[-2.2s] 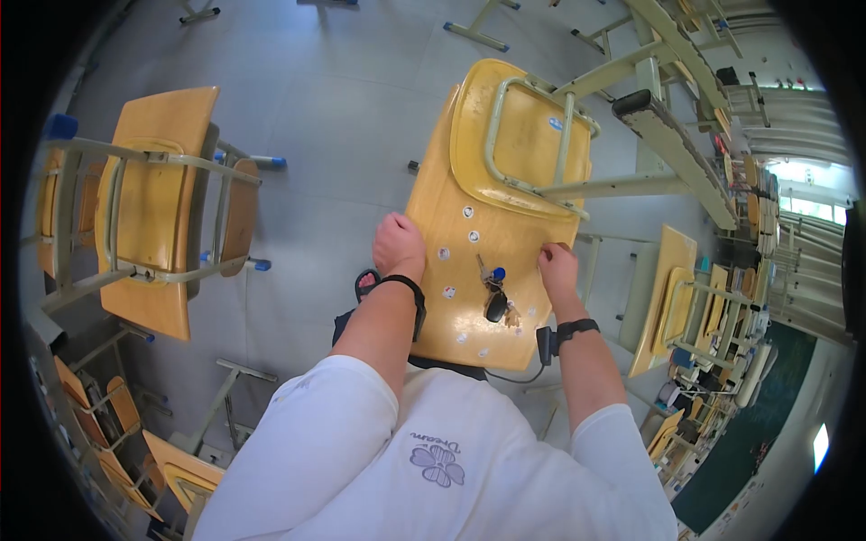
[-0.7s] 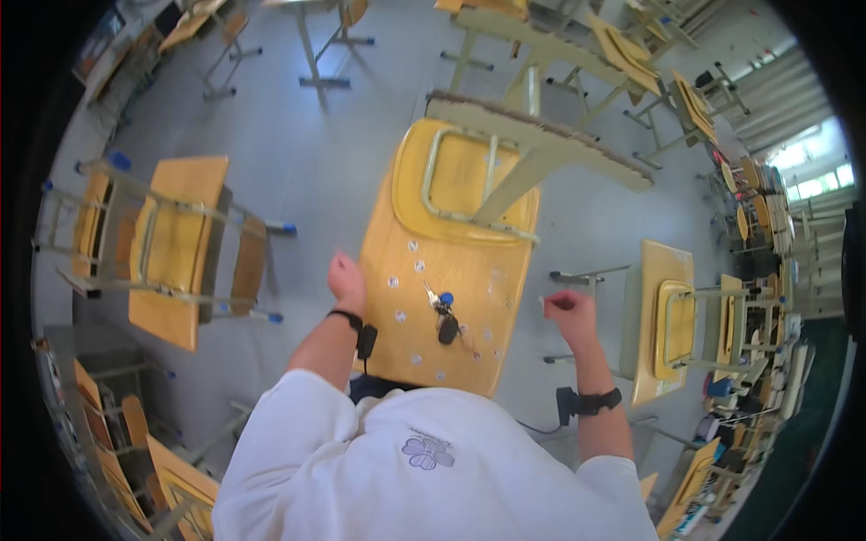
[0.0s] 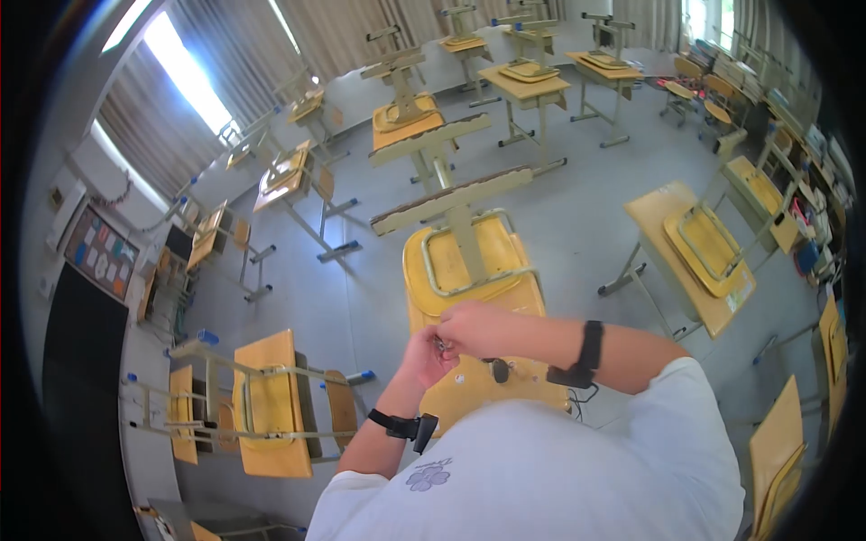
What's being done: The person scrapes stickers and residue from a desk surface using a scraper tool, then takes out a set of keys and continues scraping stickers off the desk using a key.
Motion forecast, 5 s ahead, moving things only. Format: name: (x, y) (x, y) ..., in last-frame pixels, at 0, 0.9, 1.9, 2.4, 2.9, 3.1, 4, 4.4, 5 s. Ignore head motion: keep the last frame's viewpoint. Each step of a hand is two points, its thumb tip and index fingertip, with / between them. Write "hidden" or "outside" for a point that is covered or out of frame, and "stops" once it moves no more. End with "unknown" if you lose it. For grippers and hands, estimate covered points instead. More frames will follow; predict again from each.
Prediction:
bunch of keys with black fob and blue tag: (498, 368) (498, 368) (498, 368) (498, 368) (498, 368) (494, 363) (493, 341) (513, 345) (526, 354)
left hand: (444, 321)/(447, 331) (464, 312)/(474, 309) (457, 342)/(456, 345) (447, 337)/(457, 336) (424, 349)/(418, 365) (419, 362)/(414, 376) (414, 373)/(411, 385) (417, 368)/(415, 378) (421, 372)/(421, 379)
right hand: (458, 337)/(452, 333) (470, 334)/(470, 330) (459, 367)/(454, 362) (454, 370)/(448, 368) (466, 342)/(462, 332) (484, 353)/(483, 341) (499, 331)/(495, 332) (520, 316)/(518, 323) (520, 333)/(519, 332)

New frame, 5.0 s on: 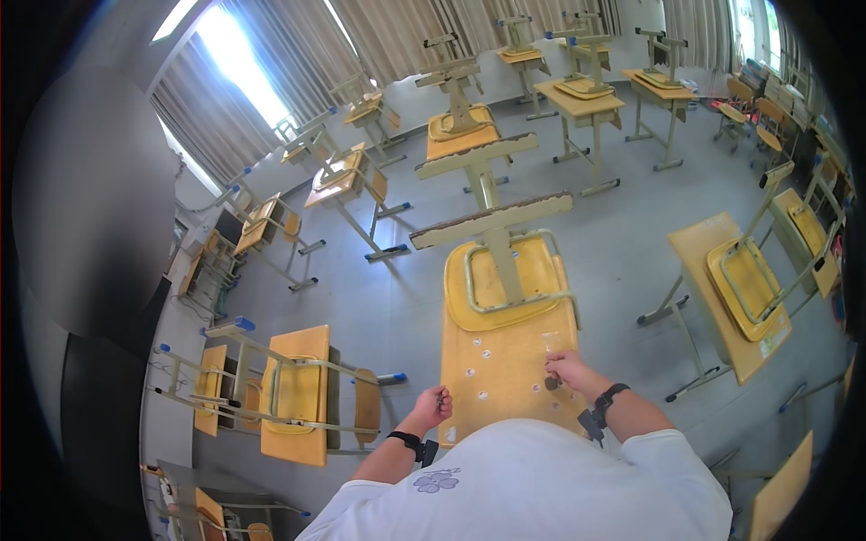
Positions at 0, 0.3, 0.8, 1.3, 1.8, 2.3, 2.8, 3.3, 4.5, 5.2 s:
right hand: (547, 358)/(547, 357) (551, 366)/(550, 365) (550, 367)/(551, 376) (553, 371)/(554, 379) (561, 371)/(566, 371) (566, 357)/(568, 372) (558, 350)/(564, 364) (552, 339)/(561, 351) (552, 333)/(550, 350) (547, 346)/(543, 360)

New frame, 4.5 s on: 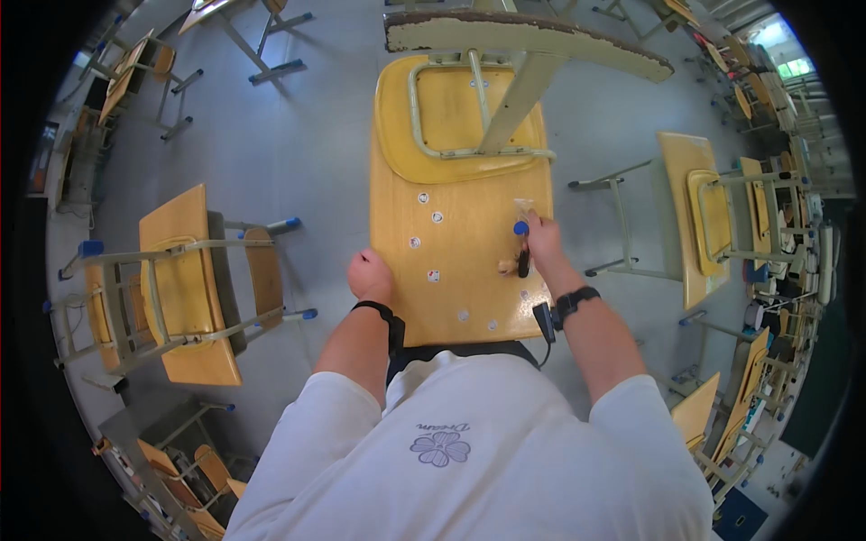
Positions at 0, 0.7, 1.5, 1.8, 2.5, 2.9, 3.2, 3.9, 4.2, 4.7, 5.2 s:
bunch of keys with black fob and blue tag: (520, 246) (509, 262) (511, 258) (511, 255) (509, 257) (508, 249) (507, 242) stops
right hand: (533, 205)/(524, 225) (524, 220)/(516, 238) (524, 220)/(519, 238) (523, 215)/(517, 233) (524, 221)/(518, 237) (520, 209)/(516, 225) (519, 202)/(517, 216) (520, 196)/(517, 212) stops

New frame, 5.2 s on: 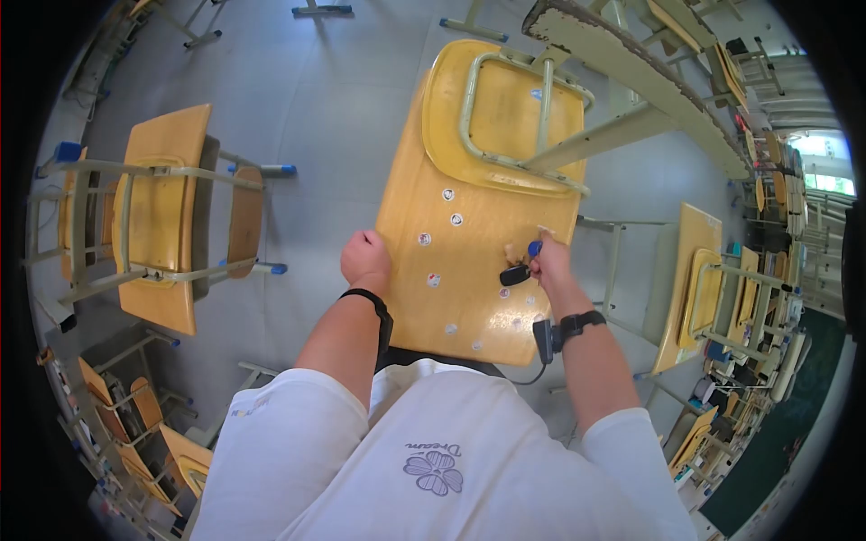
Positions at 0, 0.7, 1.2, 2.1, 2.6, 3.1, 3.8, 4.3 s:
bunch of keys with black fob and blue tag: (522, 262) (525, 257) (523, 258) (525, 259) (532, 266) (532, 260) (532, 262) (556, 262)
right hand: (545, 221)/(541, 238) (543, 221)/(538, 239) (540, 217)/(536, 234) (541, 217)/(536, 235) (550, 228)/(545, 247) (550, 220)/(544, 240) (550, 225)/(543, 243) (560, 225)/(563, 245)

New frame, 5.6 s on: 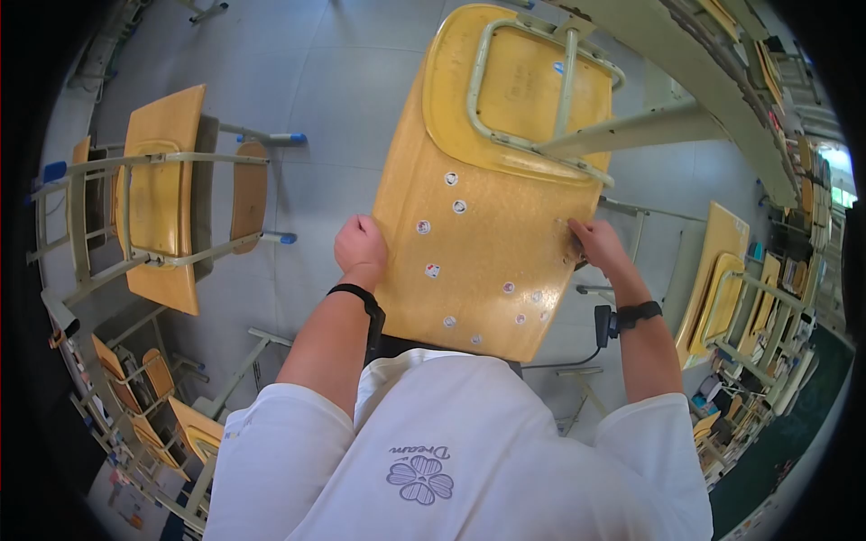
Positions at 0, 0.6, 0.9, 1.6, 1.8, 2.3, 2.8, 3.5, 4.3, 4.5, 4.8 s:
bunch of keys with black fob and blue tag: (575, 249) (571, 246) (571, 245) (573, 248) (569, 248) (567, 253) (480, 271) (492, 267) stops
left hand: (363, 212)/(365, 227) (363, 212)/(365, 224) (362, 213)/(365, 225) (362, 213)/(365, 224) (362, 214)/(365, 225) (362, 213)/(366, 225) (360, 214)/(366, 223) (274, 278)/(285, 281) (295, 300)/(303, 309) (295, 272)/(304, 285) (294, 256)/(297, 272)
right hand: (573, 219)/(580, 241) (575, 219)/(577, 241) (572, 219)/(577, 244) (570, 220)/(574, 246) (564, 216)/(568, 240) (571, 228)/(570, 252) (477, 270)/(483, 271) (561, 236)/(561, 223) (569, 238)/(567, 233) (569, 235)/(567, 232) (571, 241)/(571, 239)

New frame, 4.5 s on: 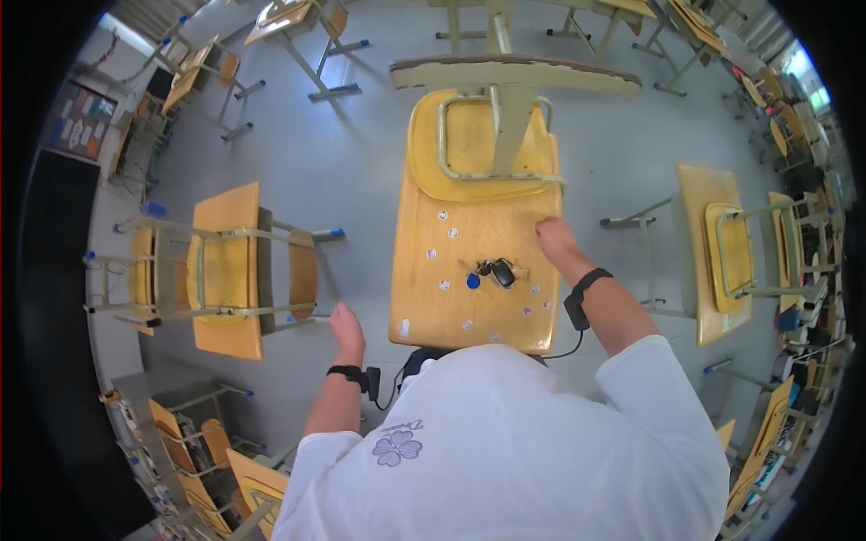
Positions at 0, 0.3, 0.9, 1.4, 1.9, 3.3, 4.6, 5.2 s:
right hand: (541, 230)/(541, 230) (542, 232)/(543, 232) (543, 240)/(543, 237) (543, 234)/(545, 234) (546, 245)/(546, 244) (458, 261)/(459, 253) (465, 275)/(466, 271) (509, 265)/(508, 255)

